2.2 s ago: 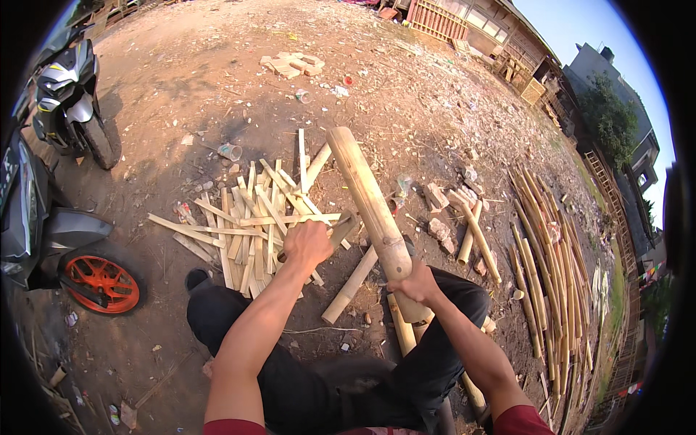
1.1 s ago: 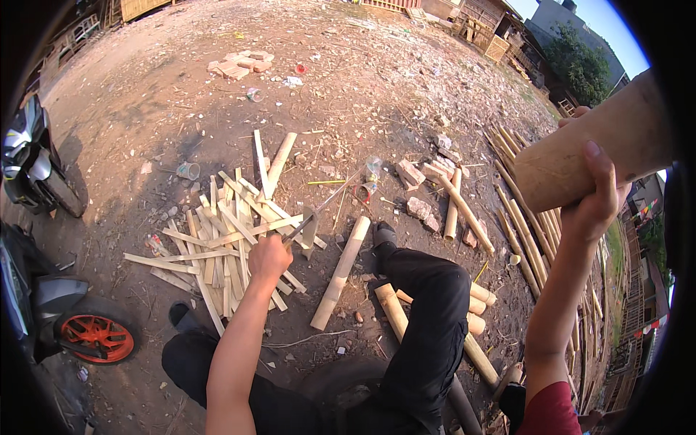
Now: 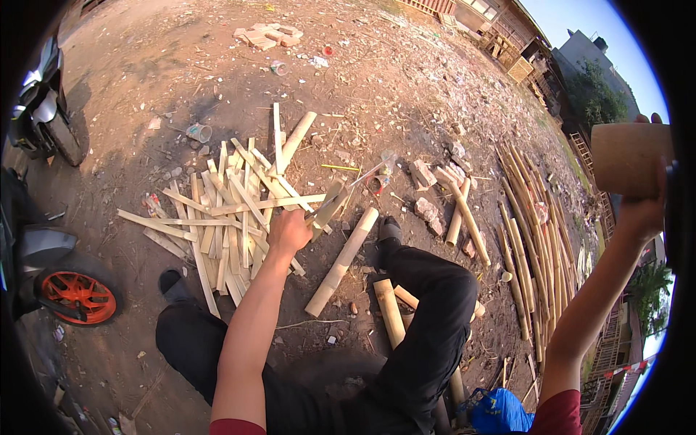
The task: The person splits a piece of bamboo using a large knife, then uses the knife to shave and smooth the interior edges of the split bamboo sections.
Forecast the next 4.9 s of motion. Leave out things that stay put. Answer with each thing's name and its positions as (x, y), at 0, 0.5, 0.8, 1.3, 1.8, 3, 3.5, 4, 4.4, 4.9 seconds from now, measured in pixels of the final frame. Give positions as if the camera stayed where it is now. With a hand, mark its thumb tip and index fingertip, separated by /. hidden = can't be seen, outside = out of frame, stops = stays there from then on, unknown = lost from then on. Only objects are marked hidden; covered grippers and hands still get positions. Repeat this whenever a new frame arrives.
large knife with wooden handle: (343, 190) (318, 208) (331, 203) (314, 216) (322, 213) (314, 222) (323, 221) (325, 221) (315, 225) (321, 227)
thick bamboo club: (636, 159) (398, 188) (594, 130) (357, 203) (508, 132) (393, 133) (359, 215) (488, 112) (364, 206) (348, 236)
narrow split bamboo slat: (328, 207) (311, 213) (322, 210) (319, 203) (325, 200) (321, 200) (343, 196) (351, 191) (332, 189) (346, 197)
left hand: (306, 227)/(301, 221) (294, 236)/(287, 232) (299, 235)/(296, 232) (293, 236)/(294, 230) (298, 234)/(298, 232) (295, 237)/(295, 235) (309, 233)/(309, 231) (312, 235)/(313, 234) (308, 239)/(307, 236) (309, 237)/(310, 239)

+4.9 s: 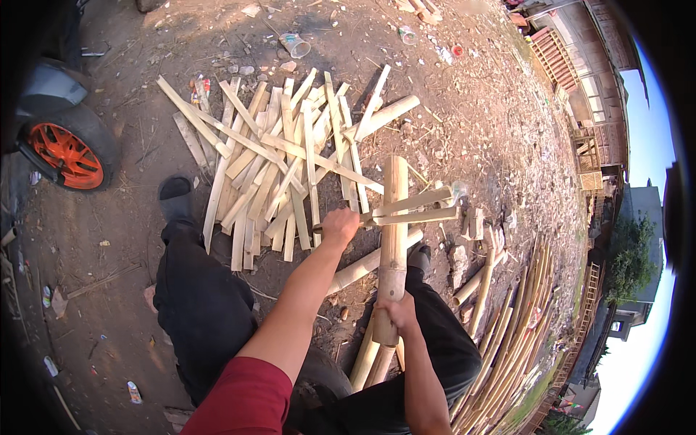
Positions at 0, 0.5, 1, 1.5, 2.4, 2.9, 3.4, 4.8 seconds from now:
large knife with wooden handle: (368, 221) (392, 144) (291, 197) (361, 93) (353, 94) (339, 96) (331, 103) (364, 186)
thick bamboo club: (393, 250) (492, 276) (363, 216) hidden (631, 344) (598, 382) (572, 354) (457, 267)
narrow split bamboo slat: (411, 209) (341, 118) (385, 96) (357, 86) (324, 99) (317, 99) (310, 104) (366, 176)
left hand: (350, 223)/(349, 225) (355, 178)/(339, 180) (329, 180)/(315, 184) (346, 184)/(332, 179) (337, 179)/(325, 182) (329, 180)/(322, 192) (316, 177)/(311, 192) (353, 209)/(338, 208)
right hand: (378, 305)/(385, 296) (414, 350)/(432, 330) (385, 377)/(425, 349) (459, 423)/(502, 388) (448, 418)/(480, 374) (476, 411)/(504, 364) (437, 401)/(459, 367) (382, 375)/(414, 341)

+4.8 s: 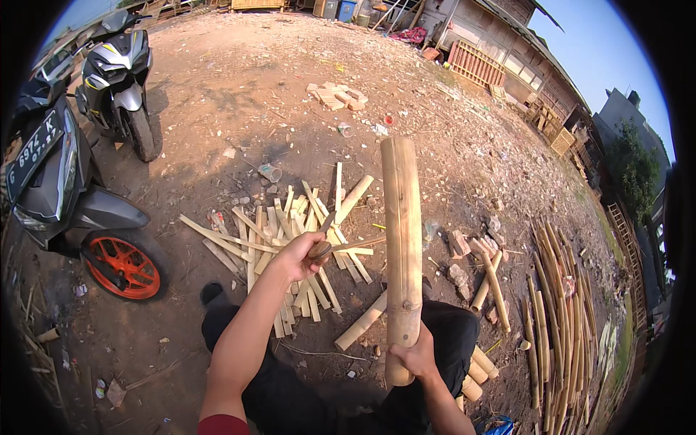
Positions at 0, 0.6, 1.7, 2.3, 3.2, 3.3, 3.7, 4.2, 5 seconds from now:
large knife with wooden handle: (324, 231) (283, 183) (220, 195) (248, 209) (250, 205) (250, 205) (273, 201) (332, 203) (374, 247)
thick bamboo club: (403, 256) (385, 304) (358, 339) stops
narrow split bamboo slat: (350, 246) (323, 251) stops
wide half-round bamboo section: (352, 199) (352, 199) (346, 207) (318, 279) (320, 281) (326, 278) (319, 283) (356, 265) (351, 280)
thin pale bamboo strip: (338, 190) (338, 190) (332, 189) (307, 238) (307, 238) (307, 238) (307, 238) hidden hidden
left hand: (324, 243)/(316, 245) (287, 232)/(283, 236) (235, 246)/(227, 247) (249, 254)/(243, 250) (257, 239)/(253, 239) (254, 241)/(250, 240) (277, 237)/(274, 236) (316, 247)/(309, 247) (330, 276)/(323, 272)
right hand: (392, 345)/(406, 318) (371, 353)/(378, 345) (331, 222)/(331, 226) (328, 299)/(340, 307) (320, 260)/(339, 259) (317, 283)/(335, 278) (319, 285)/(322, 285) (352, 282)/(356, 278) (354, 284)/(361, 274)

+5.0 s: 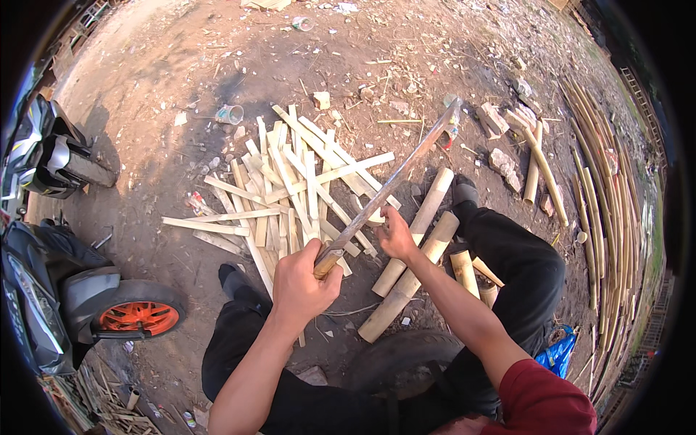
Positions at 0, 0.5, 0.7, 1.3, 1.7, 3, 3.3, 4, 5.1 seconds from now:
large knife with wooden handle: (386, 190) (397, 198) (392, 200) (405, 205) (401, 206) (397, 187) (396, 176) (386, 180) (366, 218)
thick bamboo club: (409, 283) (409, 283) (409, 283) (409, 283) (409, 283) (409, 283) (416, 278) (413, 270) (428, 198)
wide half-round bamboo section: (372, 212) (374, 218) (381, 224) (378, 218) (376, 222) (381, 221) (385, 211) (378, 213) (384, 213)
left hand: (330, 265)/(317, 263) (339, 273)/(325, 276) (334, 270)/(322, 267) (338, 274)/(328, 270) (338, 274)/(328, 269) (341, 269)/(328, 257) (349, 252)/(332, 230) (344, 254)/(327, 244) (346, 236)/(344, 225)
right hand: (376, 224)/(381, 207) (385, 234)/(389, 224) (387, 237)/(386, 223) (384, 233)/(386, 222) (386, 240)/(389, 228) (418, 194)/(415, 185) (442, 242)/(448, 244) (384, 307)/(387, 302) (473, 307)/(490, 257)

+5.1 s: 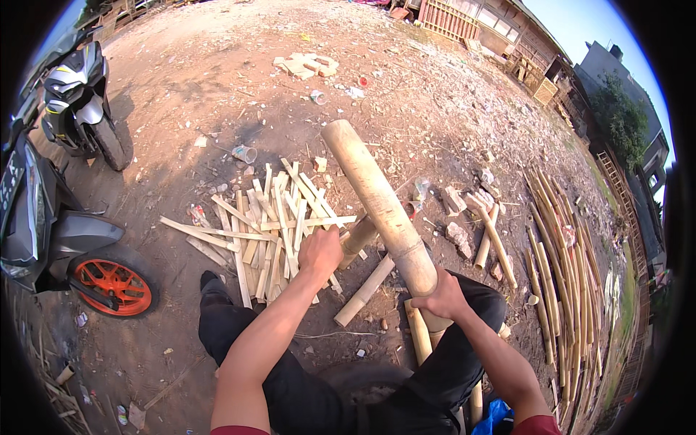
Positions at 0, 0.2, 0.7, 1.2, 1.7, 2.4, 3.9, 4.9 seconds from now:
large knife with wooden handle: (346, 235) (373, 208) (355, 229) (369, 215) (348, 223) (361, 232) (359, 240) (355, 243)
thick bamboo club: (389, 217) (419, 157) (400, 225) (532, 142) (542, 115) (494, 130) (467, 187) (392, 200)
wide half-round bamboo section: (358, 239) (358, 238) (359, 239) (356, 240) (346, 239) (352, 241) (367, 232) (377, 225)
left hand: (330, 245)/(330, 239) (333, 243)/(330, 236) (324, 250)/(324, 243) (328, 251)/(328, 244) (324, 252)/(320, 246) (320, 256)/(320, 253) (332, 260)/(333, 257) (337, 254)/(339, 252)
right hand: (419, 300)/(432, 269) (453, 278)/(463, 232) (423, 296)/(433, 267) (463, 243)/(476, 214) (513, 179)/(518, 147) (481, 198)/(488, 164) (448, 221)/(461, 195) (421, 263)/(424, 249)

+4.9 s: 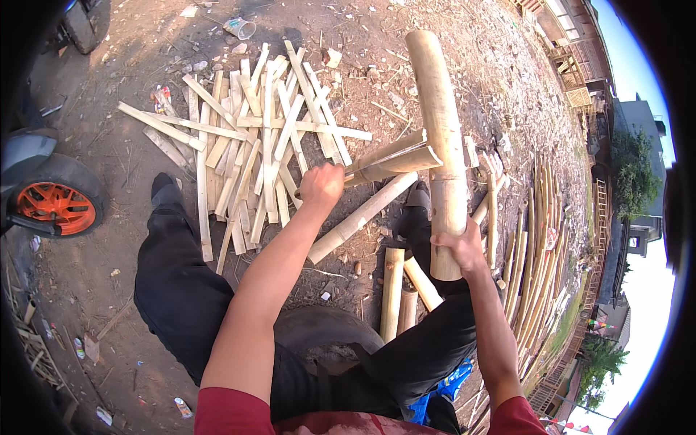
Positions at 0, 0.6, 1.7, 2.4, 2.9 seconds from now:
large knife with wooden handle: (359, 173) (357, 180) (338, 177) (343, 181) (358, 135)
thick bamboo club: (445, 152) (405, 166) (588, 173) (559, 152) (467, 176)
wide half-round bamboo section: (394, 160) (392, 162) (372, 153) (384, 159) (324, 119)
left hand: (332, 180)/(334, 178) (331, 182)/(333, 179) (320, 185)/(320, 179) (325, 184)/(324, 183) (332, 171)/(325, 171)
right hand: (439, 238)/(444, 218) (418, 236)/(426, 216) (511, 201)/(527, 182) (462, 214)/(476, 200) (438, 271)/(443, 249)

